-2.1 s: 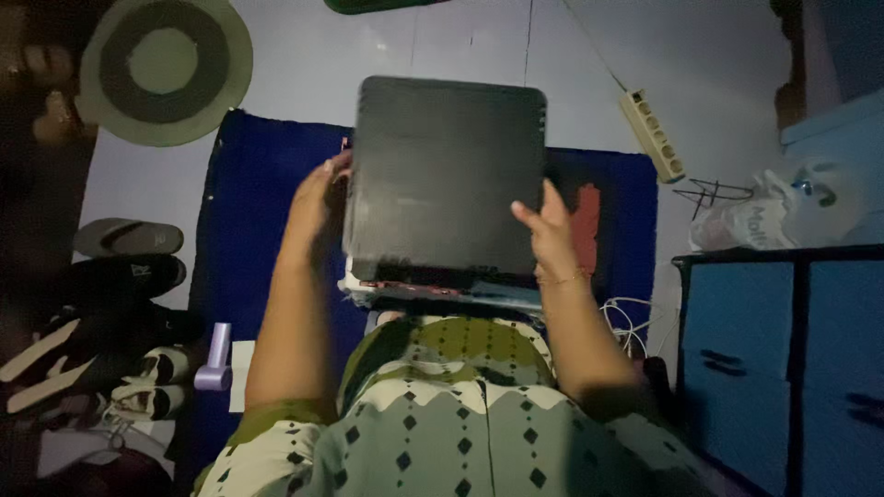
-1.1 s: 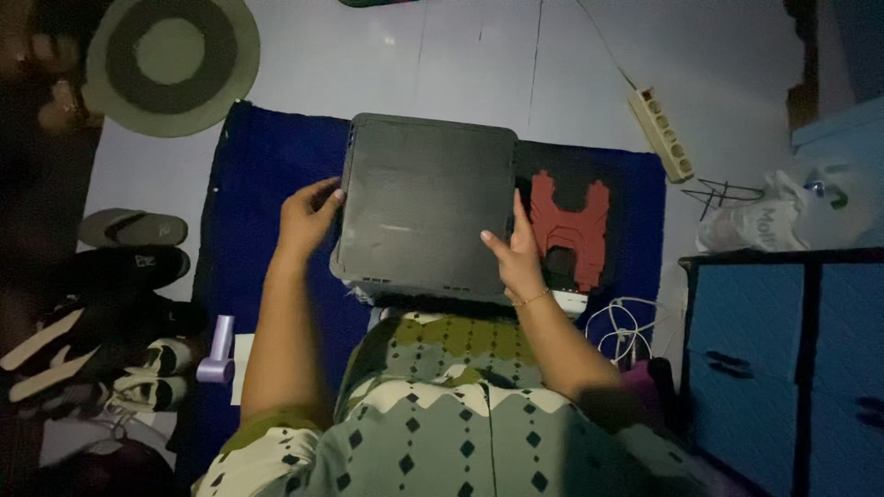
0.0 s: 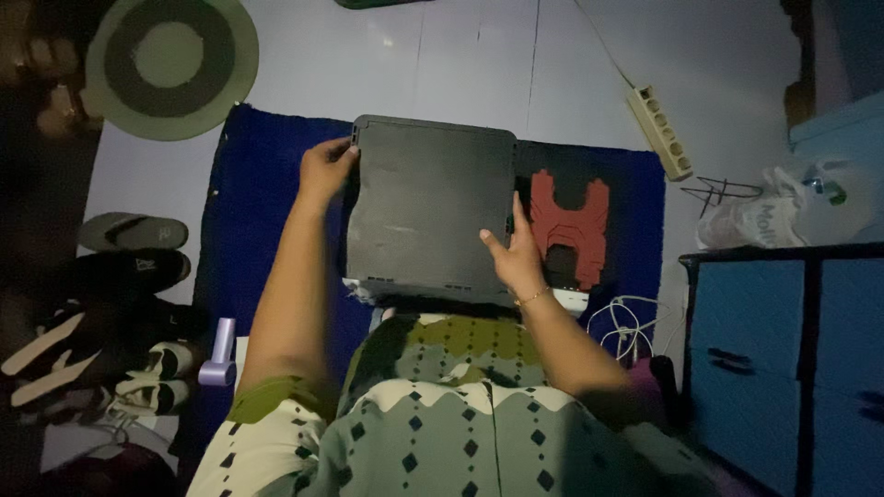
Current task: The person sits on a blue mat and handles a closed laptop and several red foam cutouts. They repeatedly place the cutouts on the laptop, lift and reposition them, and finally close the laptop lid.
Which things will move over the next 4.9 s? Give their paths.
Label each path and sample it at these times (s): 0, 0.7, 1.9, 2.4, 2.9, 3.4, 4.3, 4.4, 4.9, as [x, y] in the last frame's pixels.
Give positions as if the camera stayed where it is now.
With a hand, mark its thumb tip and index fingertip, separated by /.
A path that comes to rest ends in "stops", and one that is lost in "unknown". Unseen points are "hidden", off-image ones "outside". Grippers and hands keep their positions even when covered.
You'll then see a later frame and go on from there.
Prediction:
left hand: [352, 152]/[346, 143] [348, 146]/[349, 145] [440, 187]/[436, 151] [504, 215]/[499, 148] stops
right hand: [481, 235]/[516, 192] [522, 176]/[527, 163] [510, 175]/[517, 159] [512, 178]/[507, 165] [508, 178]/[508, 170] [505, 180]/[508, 166] stops

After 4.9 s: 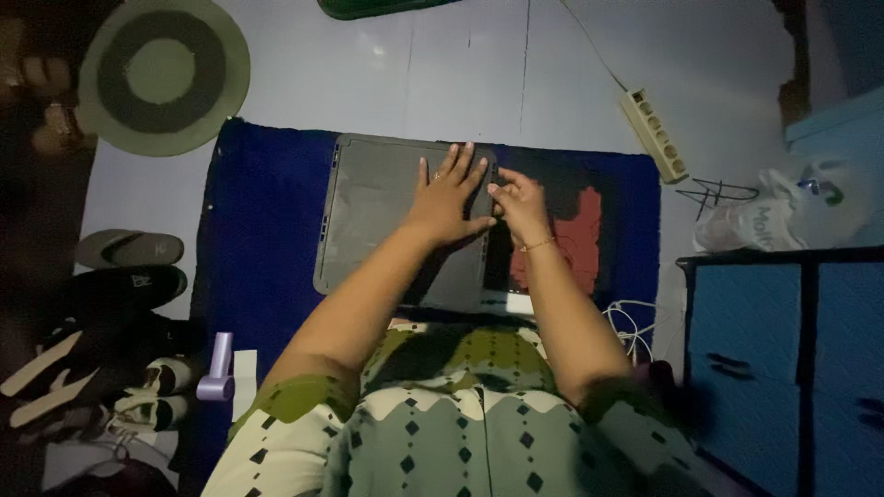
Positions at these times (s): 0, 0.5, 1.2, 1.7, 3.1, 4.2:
dark gray plastic rack with red supports: [406, 222] [391, 223] [420, 230] [428, 227] [435, 226] [453, 219]
left hand: [489, 227]/[483, 161] [475, 245]/[455, 162] [355, 195]/[355, 134] [375, 190]/[385, 143] [377, 261]/[366, 176] [385, 265]/[387, 199]
right hand: [491, 189]/[497, 173] [473, 194]/[475, 174] [391, 183]/[391, 122] [405, 184]/[406, 134] [416, 173]/[420, 123] [405, 254]/[405, 213]

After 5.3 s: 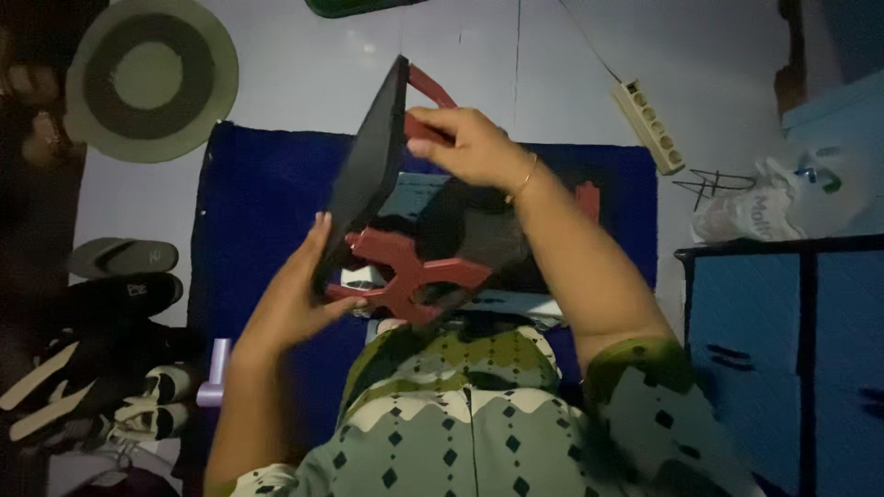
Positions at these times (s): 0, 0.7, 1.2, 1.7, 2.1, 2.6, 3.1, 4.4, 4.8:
dark gray plastic rack with red supports: [421, 214] [418, 265] [403, 266] [412, 254] [412, 252] [414, 250] [411, 253] [417, 255] [413, 246]
left hand: [359, 303]/[326, 209] [350, 253]/[347, 243] [358, 224]/[354, 209] [361, 212]/[360, 181] [362, 215]/[359, 181] [362, 220]/[362, 179] [366, 212]/[371, 175] [352, 154]/[384, 130] [355, 172]/[369, 152]
right hand: [415, 151]/[406, 120] [431, 160]/[435, 146] [387, 234]/[375, 194] [404, 218]/[392, 177] [400, 217]/[390, 177] [404, 210]/[400, 176] [397, 217]/[392, 174] [392, 231]/[390, 189] [388, 214]/[388, 172]

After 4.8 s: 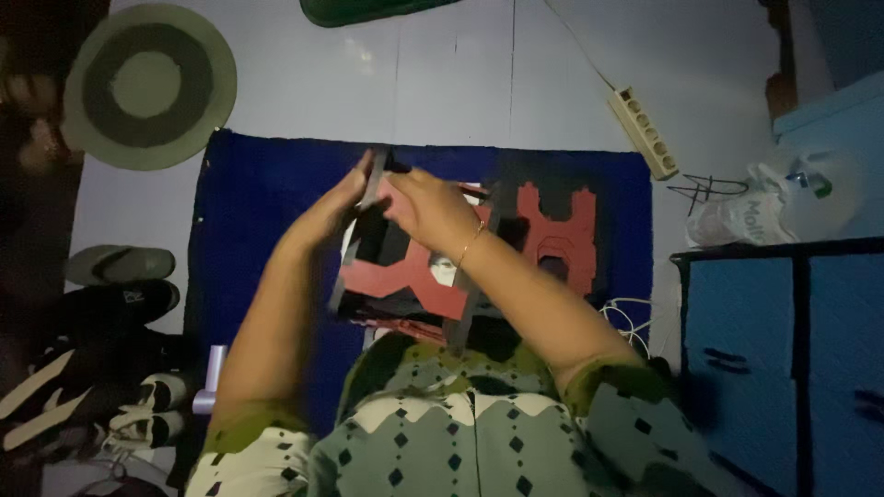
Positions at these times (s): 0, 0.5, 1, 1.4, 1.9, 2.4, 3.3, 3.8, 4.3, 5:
dark gray plastic rack with red supports: [413, 248] [415, 238] [423, 230] [424, 232] [421, 232] [417, 238] [415, 230] [392, 239] [399, 246] [395, 251]
left hand: [356, 175]/[370, 154] [344, 281]/[350, 225] [342, 246]/[343, 227] [345, 244]/[345, 227] [344, 244]/[347, 217] [315, 184]/[365, 170] [286, 205]/[339, 168] [317, 246]/[294, 190] [332, 227]/[299, 184] [329, 226]/[305, 200]
right hand: [388, 216]/[389, 175] [369, 264]/[370, 198] [376, 273]/[362, 222] [374, 274]/[363, 225] [371, 273]/[363, 223] [369, 286]/[363, 234] [371, 277]/[367, 226] [465, 174]/[461, 171] [477, 195]/[473, 197] [393, 226]/[405, 177]

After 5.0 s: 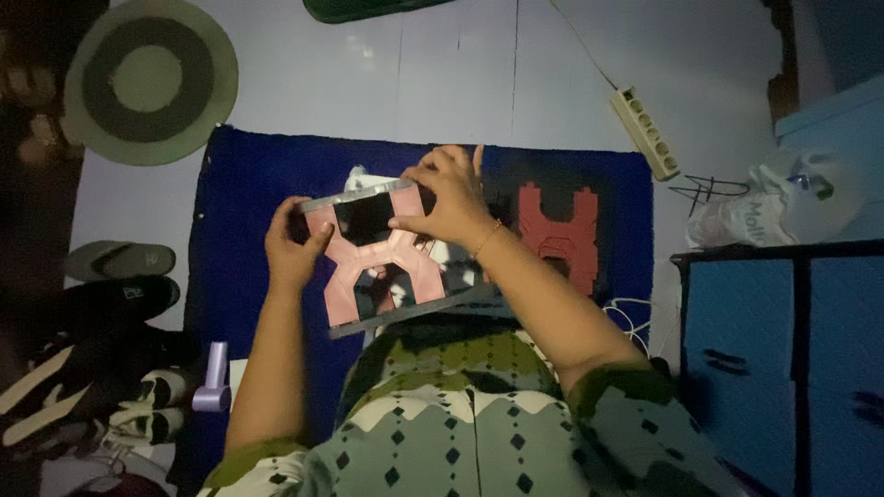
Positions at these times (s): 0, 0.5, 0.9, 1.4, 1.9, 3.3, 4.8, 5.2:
dark gray plastic rack with red supports: [396, 253] [394, 251] [398, 251] [400, 197] [406, 215] stops
red X-shaped plastic support: [557, 236] [557, 236] [557, 236] [557, 236] [557, 236] [552, 187] [507, 201] [509, 199]
left hand: [330, 227]/[306, 201] [324, 224]/[295, 191] [314, 234]/[304, 200] [320, 254]/[308, 198] [336, 280]/[332, 227] [434, 261]/[433, 230] [490, 196]/[482, 162] [490, 197]/[483, 163]
right hand: [395, 228]/[407, 179] [431, 178]/[446, 143] [470, 177]/[469, 164] [459, 276]/[476, 227] [486, 277]/[505, 239] [519, 251]/[523, 221] [502, 260]/[512, 240] [489, 188]/[492, 154]

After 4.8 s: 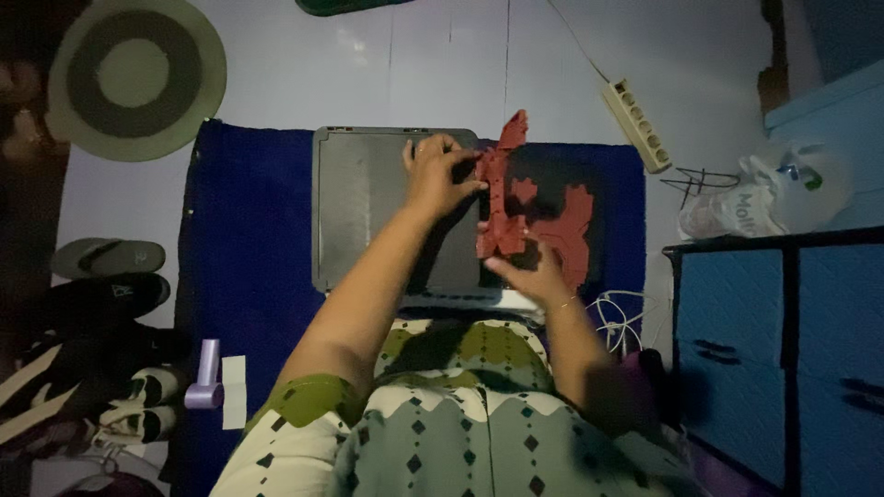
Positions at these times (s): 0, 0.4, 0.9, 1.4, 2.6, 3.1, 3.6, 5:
red X-shaped plastic support: [501, 193] [503, 191] [508, 191] [496, 191] [498, 192] [494, 201] [490, 199] [495, 218]
left hand: [484, 190]/[476, 155] [484, 190]/[477, 157] [340, 174]/[309, 162] [342, 177]/[326, 166] [451, 286]/[472, 249] [451, 287]/[470, 254] [451, 286]/[469, 250] [463, 316]/[467, 270]
right hand: [496, 254]/[506, 234] [483, 181]/[486, 147] [492, 178]/[491, 148] [477, 180]/[481, 150] [502, 265]/[503, 234] [486, 271]/[486, 252] [481, 269]/[484, 241] [513, 244]/[535, 249]

